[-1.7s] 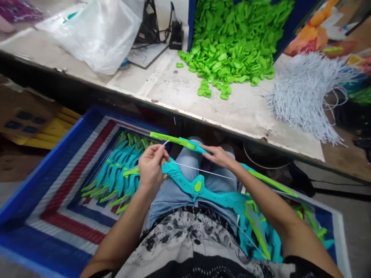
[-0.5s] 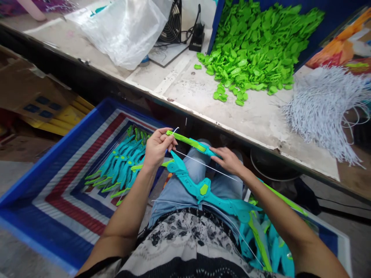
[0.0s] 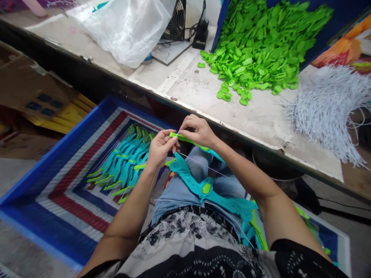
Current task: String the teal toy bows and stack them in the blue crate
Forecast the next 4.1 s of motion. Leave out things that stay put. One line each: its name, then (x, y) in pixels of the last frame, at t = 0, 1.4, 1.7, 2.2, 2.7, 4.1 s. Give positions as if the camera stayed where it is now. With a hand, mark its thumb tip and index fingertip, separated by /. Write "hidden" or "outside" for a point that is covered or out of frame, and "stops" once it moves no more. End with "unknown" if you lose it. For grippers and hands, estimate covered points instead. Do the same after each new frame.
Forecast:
teal and green toy bow: (206, 188) (206, 188) (206, 188) (206, 188) (206, 188) (208, 206)
white bowstring: (217, 172) (231, 174) (232, 172) (235, 184) (237, 198) hidden
left hand: (179, 137)/(175, 133) (172, 131)/(170, 133) (169, 133)/(169, 133) (176, 138)/(175, 138) (172, 148)/(173, 145) (145, 159)/(145, 158)
right hand: (178, 132)/(180, 135) (172, 132)/(165, 126) (170, 132)/(167, 131) (178, 135)/(176, 139) (176, 143)/(175, 146) (165, 171)/(164, 161)

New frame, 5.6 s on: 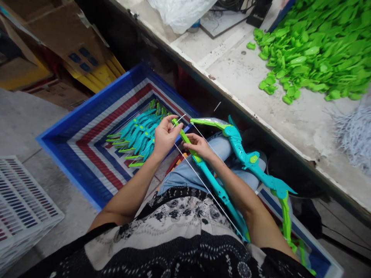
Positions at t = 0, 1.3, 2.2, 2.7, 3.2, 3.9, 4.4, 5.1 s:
teal and green toy bow: (219, 189) (220, 184) (217, 187) (218, 186) (220, 187) (218, 192) (223, 190) (236, 174)
white bowstring: (206, 188) (219, 191) (214, 188) (212, 186) (212, 181) (208, 189) (218, 187) (237, 148)
left hand: (182, 124)/(179, 118) (183, 110)/(182, 111) (180, 119)/(176, 120) (180, 114)/(178, 116) (184, 118)/(183, 118) (183, 123)/(184, 125) (165, 131)/(168, 119) (224, 163)/(235, 152)
right hand: (184, 146)/(183, 138) (176, 126)/(176, 131) (179, 113)/(173, 117) (181, 116)/(176, 116) (185, 117)/(179, 119) (186, 121)/(184, 125) (211, 130)/(209, 129) (246, 165)/(238, 156)

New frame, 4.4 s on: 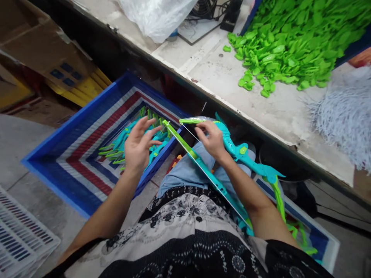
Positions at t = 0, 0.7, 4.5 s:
teal and green toy bow: (217, 184) (228, 168) hidden
white bowstring: (212, 181) (226, 143) hidden
left hand: (154, 135)/(156, 124) (216, 159)/(225, 147) unknown
right hand: (198, 129)/(197, 129) (236, 157)/(229, 151) (268, 211)/(267, 211)

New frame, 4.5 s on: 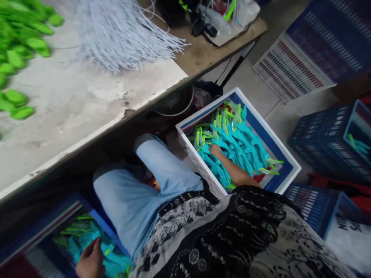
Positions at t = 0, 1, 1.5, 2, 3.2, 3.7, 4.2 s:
teal and green toy bow: (235, 124) hidden hidden (122, 195) (117, 185) stops
teal and green toy bow: hidden hidden (253, 140) (139, 202) (148, 204) (151, 204) (151, 204)
small green plastic cap: hidden hidden hidden hidden (8, 106) (86, 123) (76, 130)

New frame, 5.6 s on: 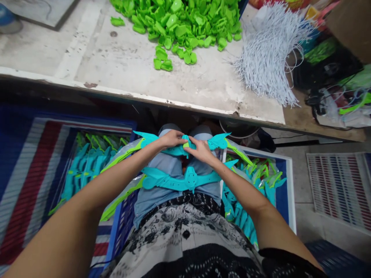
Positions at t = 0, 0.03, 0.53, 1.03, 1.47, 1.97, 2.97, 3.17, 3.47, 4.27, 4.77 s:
small green plastic cap: hidden hidden hidden (168, 63) (203, 93) (199, 125) (194, 179) stops
small green plastic cap: hidden hidden hidden hidden hidden hidden hidden hidden hidden (194, 92) (193, 112)
left hand: (189, 142)/(188, 141) (190, 142)/(188, 142) (189, 141)/(186, 141) (191, 162)/(191, 159) (192, 180)/(188, 163) (191, 178)/(191, 164) (197, 174)/(192, 171) (193, 174)/(190, 170) (194, 172)/(191, 168) (189, 144)/(184, 145) (193, 139)/(187, 142)
right hand: (185, 148)/(186, 137) (185, 148)/(186, 137) (183, 148)/(185, 138) (164, 59)/(166, 61) (207, 92)/(209, 102) unknown

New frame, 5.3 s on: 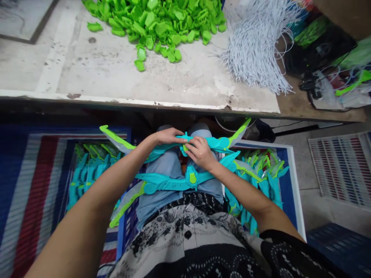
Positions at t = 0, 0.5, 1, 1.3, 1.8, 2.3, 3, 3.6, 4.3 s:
teal and green toy bow: (192, 178) (192, 178) (192, 178) (192, 178) (192, 176) (193, 169) (190, 172) (191, 171) (186, 171)
small green plastic cap: (185, 148) (185, 149) (186, 151) (184, 135) (182, 140) stops
small green plastic cap: hidden hidden hidden (169, 53) (197, 91) (195, 88) (194, 169) (191, 175) (185, 169)
left hand: (187, 141)/(185, 142) (187, 144)/(183, 142) (188, 149)/(183, 144) (182, 145)/(189, 138) (186, 196)/(189, 177) (195, 171)/(188, 171) (193, 165)/(189, 168) (194, 171)/(188, 168) (179, 181)/(189, 174)
right hand: (186, 151)/(183, 146) (184, 149)/(186, 133) (186, 84)/(183, 87) (170, 53)/(171, 54) (193, 80)/(197, 87) (195, 92)/(192, 89) (193, 173)/(190, 166) (189, 178)/(189, 164) (247, 109)/(242, 110)

